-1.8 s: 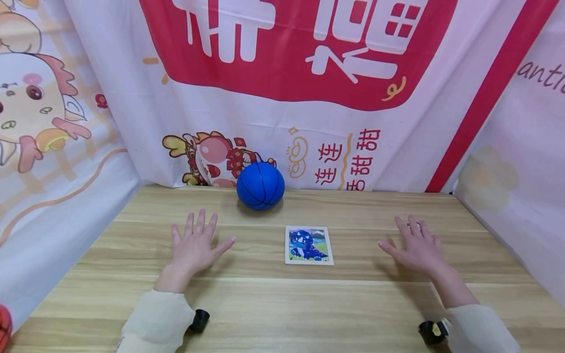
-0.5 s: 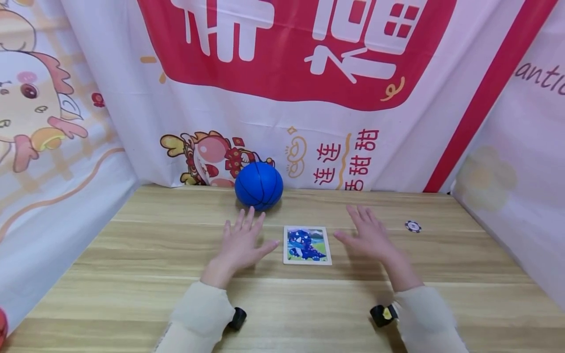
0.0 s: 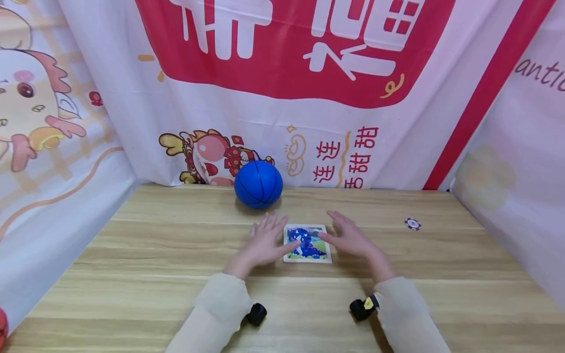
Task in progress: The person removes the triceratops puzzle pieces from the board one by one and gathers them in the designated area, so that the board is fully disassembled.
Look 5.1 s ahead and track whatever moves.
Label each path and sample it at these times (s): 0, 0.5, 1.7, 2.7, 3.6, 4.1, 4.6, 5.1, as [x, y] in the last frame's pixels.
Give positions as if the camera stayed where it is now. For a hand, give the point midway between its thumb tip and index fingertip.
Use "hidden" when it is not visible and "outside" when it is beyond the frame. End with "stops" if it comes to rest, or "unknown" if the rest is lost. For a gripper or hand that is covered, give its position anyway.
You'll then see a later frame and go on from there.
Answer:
puzzle piece with mountain and sky: [316, 232] [316, 232] [318, 233] [318, 232] [317, 231] [335, 223] [371, 221] [391, 230]
left hand: [289, 228] [298, 237] unknown
right hand: [319, 221] [314, 229] [315, 232] [315, 229] [316, 227] [333, 223] [368, 219] [388, 226]

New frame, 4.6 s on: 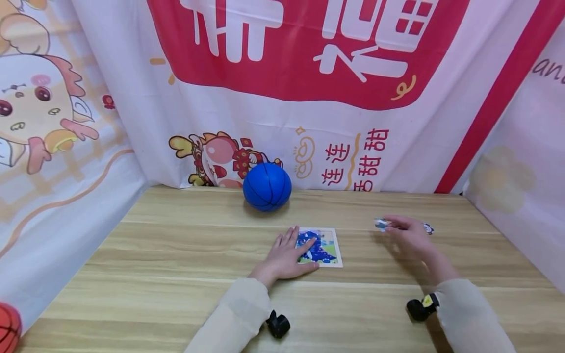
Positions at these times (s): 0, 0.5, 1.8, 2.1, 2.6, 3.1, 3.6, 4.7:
puzzle piece with mountain and sky: [382, 225] [403, 234] stops
right hand: [379, 222] [399, 230] [399, 228] [385, 220] [336, 222] [318, 235] [317, 236] [313, 232]

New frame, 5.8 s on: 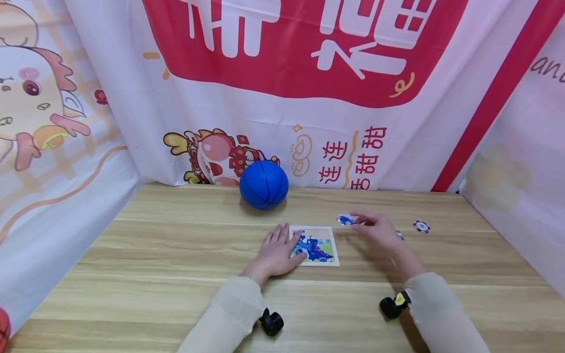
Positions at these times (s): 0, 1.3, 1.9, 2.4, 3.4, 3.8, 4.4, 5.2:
puzzle piece with blue dinosaur frill: [346, 220] [378, 232] stops
right hand: [346, 219] [377, 231] [377, 232] [374, 227] [302, 236] [300, 237] [299, 235] [298, 231]

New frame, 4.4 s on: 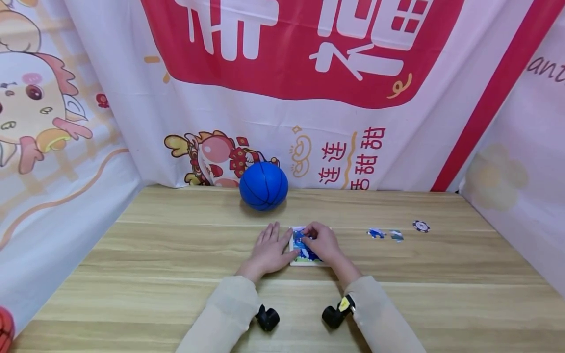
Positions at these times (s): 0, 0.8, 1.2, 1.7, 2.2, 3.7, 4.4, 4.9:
blue and white corner puzzle piece: [300, 235] [299, 235] [305, 229] [336, 221] [359, 226] [356, 232] stops
right hand: [299, 235] [298, 231] [304, 227] [334, 219] [358, 225] [355, 225] [328, 236] [322, 245]

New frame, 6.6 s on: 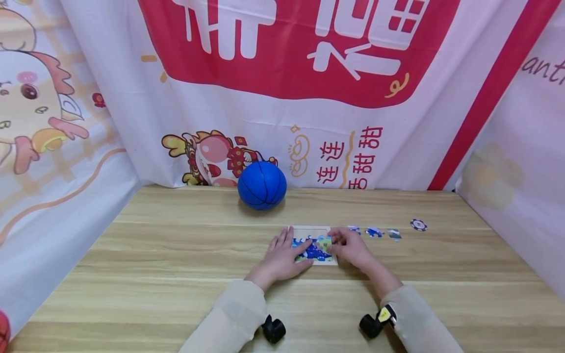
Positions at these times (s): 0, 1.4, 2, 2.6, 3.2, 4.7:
green and light blue puzzle piece: [325, 242] [404, 243] [402, 250] stops
right hand: [323, 241] [403, 244] [400, 249] [401, 242] [369, 222] [309, 243]

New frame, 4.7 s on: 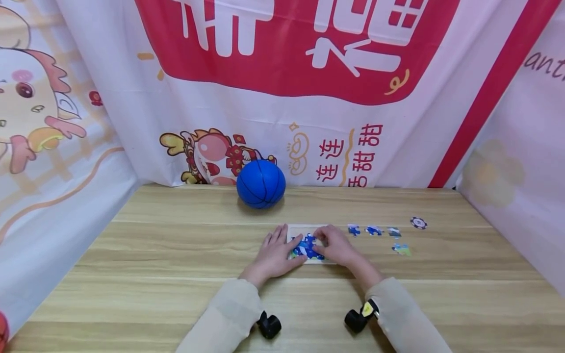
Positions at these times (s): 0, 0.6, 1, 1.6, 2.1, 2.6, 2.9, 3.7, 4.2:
dark blue puzzle piece: [310, 241] [310, 239] [310, 240] [310, 240] [329, 229] [381, 229] [388, 240] [381, 247] [380, 247]
right hand: [308, 241] [309, 241] [309, 240] [308, 239] [329, 228] [378, 228] [385, 238] [379, 244] [379, 243]

